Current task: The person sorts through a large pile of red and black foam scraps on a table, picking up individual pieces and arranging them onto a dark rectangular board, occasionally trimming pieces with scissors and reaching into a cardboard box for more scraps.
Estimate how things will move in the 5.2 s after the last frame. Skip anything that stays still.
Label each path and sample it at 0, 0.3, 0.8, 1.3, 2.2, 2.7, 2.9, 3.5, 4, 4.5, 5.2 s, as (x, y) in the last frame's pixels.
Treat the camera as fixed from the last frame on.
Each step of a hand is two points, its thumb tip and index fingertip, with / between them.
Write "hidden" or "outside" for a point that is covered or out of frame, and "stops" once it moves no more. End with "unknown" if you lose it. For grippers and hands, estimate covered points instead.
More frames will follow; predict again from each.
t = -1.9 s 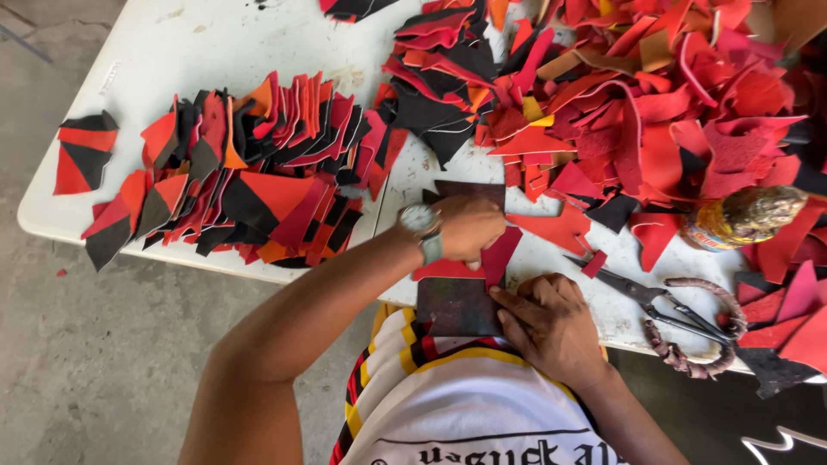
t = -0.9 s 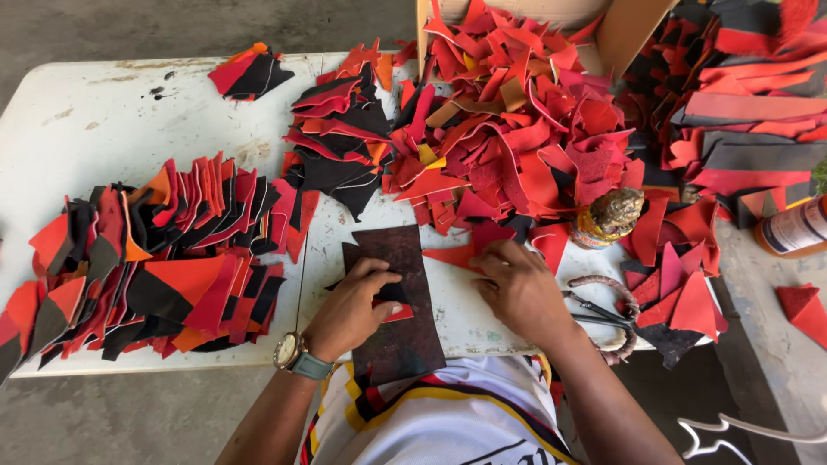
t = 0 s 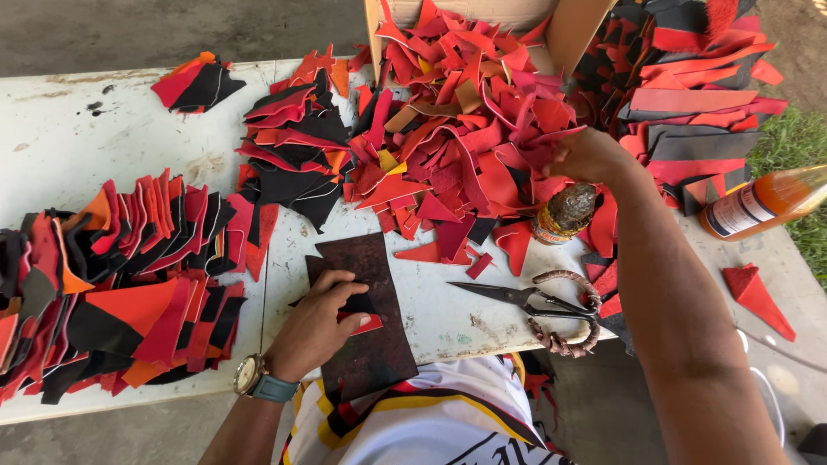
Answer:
wide crimson foam scrap: (553, 142) (551, 118) (486, 113) (486, 113) (486, 113) hidden hidden hidden hidden hidden hidden
jagged orange-red foam scrap: hidden hidden hidden hidden hidden hidden hidden hidden hidden (416, 208) (427, 183)
bunch of red foam scraps: hidden hidden hidden hidden (427, 144) (486, 94) (537, 59) (524, 46) (491, 119) stops
left hand: (366, 320)/(362, 288) (365, 320)/(362, 288) (366, 320)/(362, 288) (366, 320)/(362, 288) (361, 321)/(358, 290) (362, 320)/(358, 289) (365, 320)/(361, 288) (363, 321)/(359, 290) (365, 319)/(361, 288) (365, 321)/(360, 291) (425, 182)/(424, 163)
right hand: (545, 167)/(565, 166) (573, 117)/(582, 112) (562, 151)/(578, 106) (578, 79)/(590, 95) (418, 233)/(394, 163) (500, 103)/(502, 83) (547, 55)/(537, 31) (545, 42)/(534, 28) (518, 152)/(522, 127) (524, 188)/(531, 153) (537, 165)/(551, 158)

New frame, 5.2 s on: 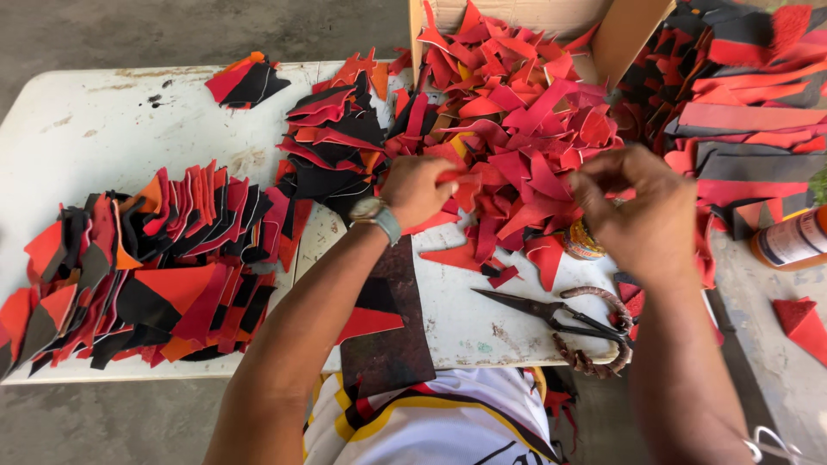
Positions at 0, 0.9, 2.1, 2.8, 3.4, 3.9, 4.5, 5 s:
red and black patchwork piece: (370, 309) (370, 309) (370, 309) (353, 297) (349, 306) (346, 312) (366, 308) (378, 306)
jagged orange-red foam scrap: (459, 189) (442, 243) (405, 272) (399, 290) (399, 288) (435, 261) (431, 260) (462, 298)
left hand: (456, 187)/(457, 168) (430, 242)/(428, 218) (374, 267)/(374, 253) (364, 333)/(387, 309) (394, 336)/(396, 312) (308, 314)/(307, 288) (339, 317)/(335, 303) (363, 314)/(361, 302)
right hand: (573, 177)/(588, 170) (467, 229)/(476, 191) (419, 305)/(414, 266) (406, 320)/(396, 268) (413, 313)/(398, 273) (446, 266)/(437, 246) (440, 267)/(438, 242) (478, 300)/(469, 289)

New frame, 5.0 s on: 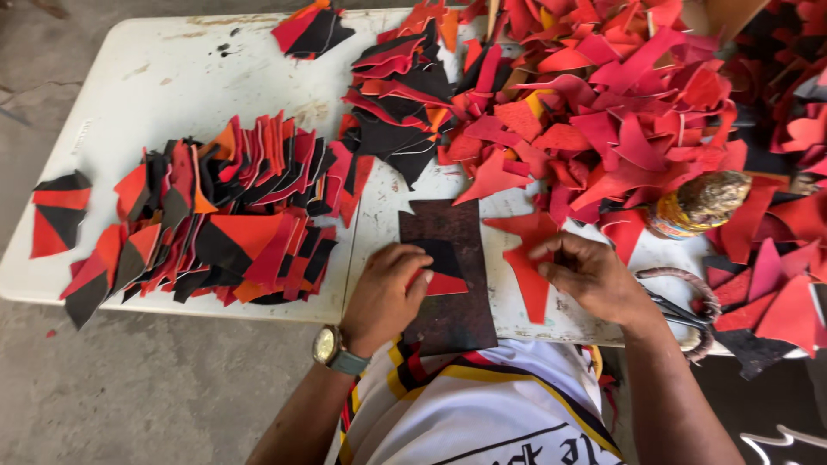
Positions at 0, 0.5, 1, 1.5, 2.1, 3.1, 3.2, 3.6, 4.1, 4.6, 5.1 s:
jagged orange-red foam scrap: (530, 269) (574, 282) (553, 249) (545, 147) (525, 221) (552, 272) (552, 270) (555, 267) (553, 270) (553, 271) (547, 292)
bunch of red foam scraps: hidden hidden hidden hidden hidden (620, 94) (617, 93) outside outside (596, 26) (591, 45)
left hand: (427, 276)/(426, 263) (462, 216)/(453, 185) (544, 194)/(539, 171) (550, 129)/(533, 133) (520, 198)/(518, 183) (619, 184)/(675, 102) (617, 152)/(663, 101) outside outside (601, 14)/(572, 11) (587, 197)/(603, 169)
right hand: (547, 272)/(538, 260) (581, 265)/(573, 260) (577, 231)/(573, 214) (583, 294)/(586, 273) (520, 244)/(531, 214) (559, 284)/(565, 262) (558, 283)/(564, 260) (564, 277)/(567, 254) (560, 281)/(565, 258) (563, 279)/(567, 256) (566, 305)/(567, 294)

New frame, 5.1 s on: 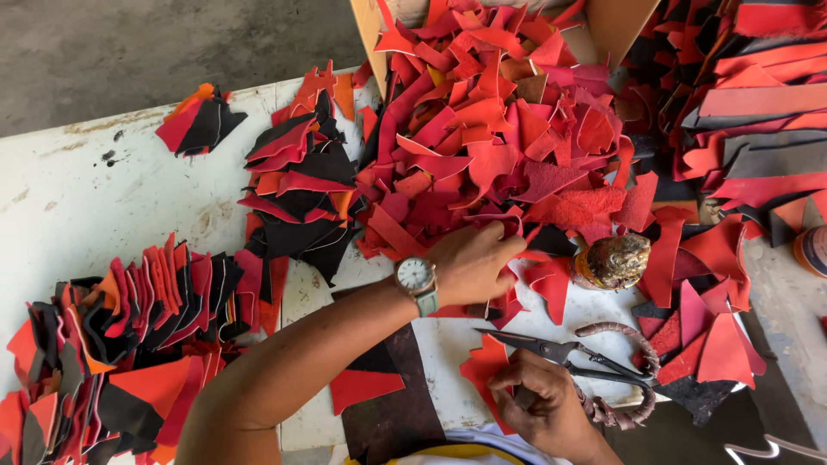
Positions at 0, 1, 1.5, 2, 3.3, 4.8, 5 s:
jagged orange-red foam scrap: (486, 372) (486, 367) (482, 365) (485, 347) stops
black foam scrap: (552, 240) (548, 185) (499, 154) (449, 267) (394, 357) (557, 359) (540, 364)
bunch of red foam scraps: hidden hidden hidden hidden hidden (542, 168) (542, 121)
left hand: (501, 277)/(511, 245) (532, 188)/(529, 181) (483, 152)/(482, 148) (421, 265)/(432, 269) (356, 397)/(365, 375) (547, 258)/(585, 174) (541, 210)/(577, 133)
right hand: (501, 398)/(497, 390) (500, 392)/(497, 382) (494, 385)/(491, 374) (475, 356)/(482, 309) (404, 348)/(398, 319) (578, 366)/(581, 340) (560, 369)/(559, 345)

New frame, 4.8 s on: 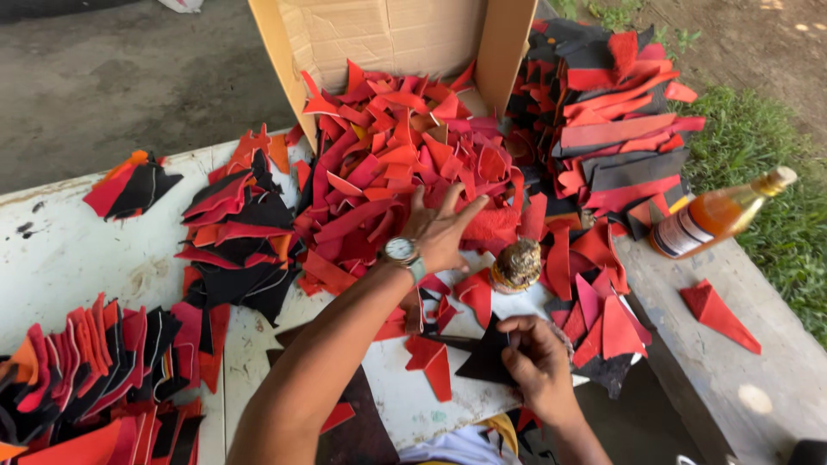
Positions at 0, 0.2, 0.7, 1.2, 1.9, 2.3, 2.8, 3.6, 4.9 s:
cardboard box: (394, 39) (394, 39) (388, 30) (357, 17) (345, 82) hidden hidden hidden hidden
black foam scrap: (488, 357) (477, 367) (470, 367) (439, 379) (394, 396) (394, 396) (385, 382) (365, 355) (346, 380)
pinkish-red pointed foam scrap: hidden hidden hidden hidden hidden hidden hidden (431, 172) (245, 323)
bunch of red foam scraps: (439, 187) (436, 154) (426, 98) (395, 124) (393, 141) (392, 167) (392, 167) hidden hidden
left hand: (466, 269)/(482, 196) (456, 230)/(473, 166) (396, 133)/(394, 88) (383, 161)/(369, 137) (371, 157)/(374, 131) (386, 197)/(387, 153) (358, 286)/(346, 232) (409, 183)/(408, 169) (244, 344)/(233, 347)
right hand: (504, 357)/(503, 333) (492, 365)/(488, 344) (488, 367)/(485, 350) (442, 326)/(417, 284) (427, 361)/(414, 330) (427, 422)/(407, 370) (411, 406)/(398, 369) (398, 354)/(382, 337) (364, 388)/(345, 347)

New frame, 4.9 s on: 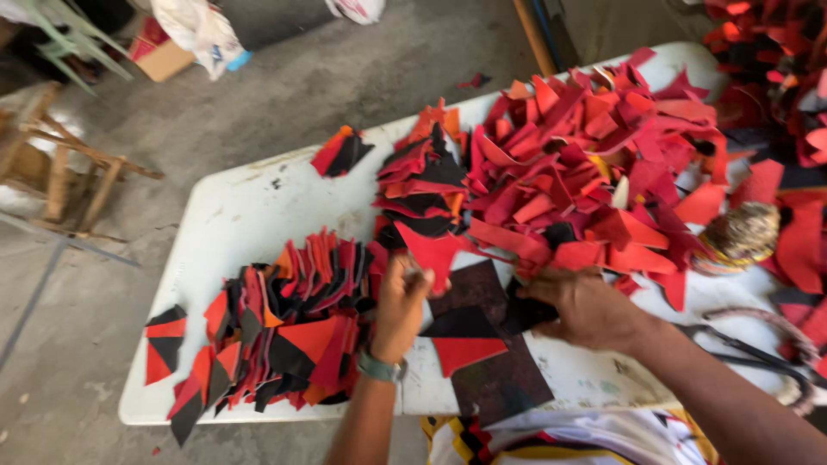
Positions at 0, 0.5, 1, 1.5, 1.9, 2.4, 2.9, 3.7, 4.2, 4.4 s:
black foam scrap: (526, 310) (514, 232) (568, 235) (568, 235) (568, 235) (568, 235) (568, 235) hidden hidden hidden
pinkish-red pointed foam scrap: (433, 253) (425, 298) (429, 302) (426, 301) (426, 301) (426, 300) (427, 300) (429, 299) (494, 220) (536, 203)
bunch of red foam strips: hidden hidden hidden hidden (623, 172) (655, 120) (701, 95) hidden hidden hidden
left hand: (431, 270)/(422, 272) (422, 317)/(416, 313) (428, 317)/(420, 313) (428, 317)/(421, 313) (428, 316)/(422, 312) (427, 316)/(421, 314) (427, 316)/(423, 316) (430, 317)/(425, 314) (487, 246)/(475, 233) (529, 224)/(519, 203)
right hand: (535, 330)/(519, 289) (545, 212)/(557, 214) (486, 239)/(478, 220) (608, 129)/(615, 98) (553, 253)/(520, 210) (661, 90)/(654, 68) (686, 44)/(691, 41) (649, 269)/(638, 240) (683, 164)/(665, 159) (678, 162)/(659, 162)

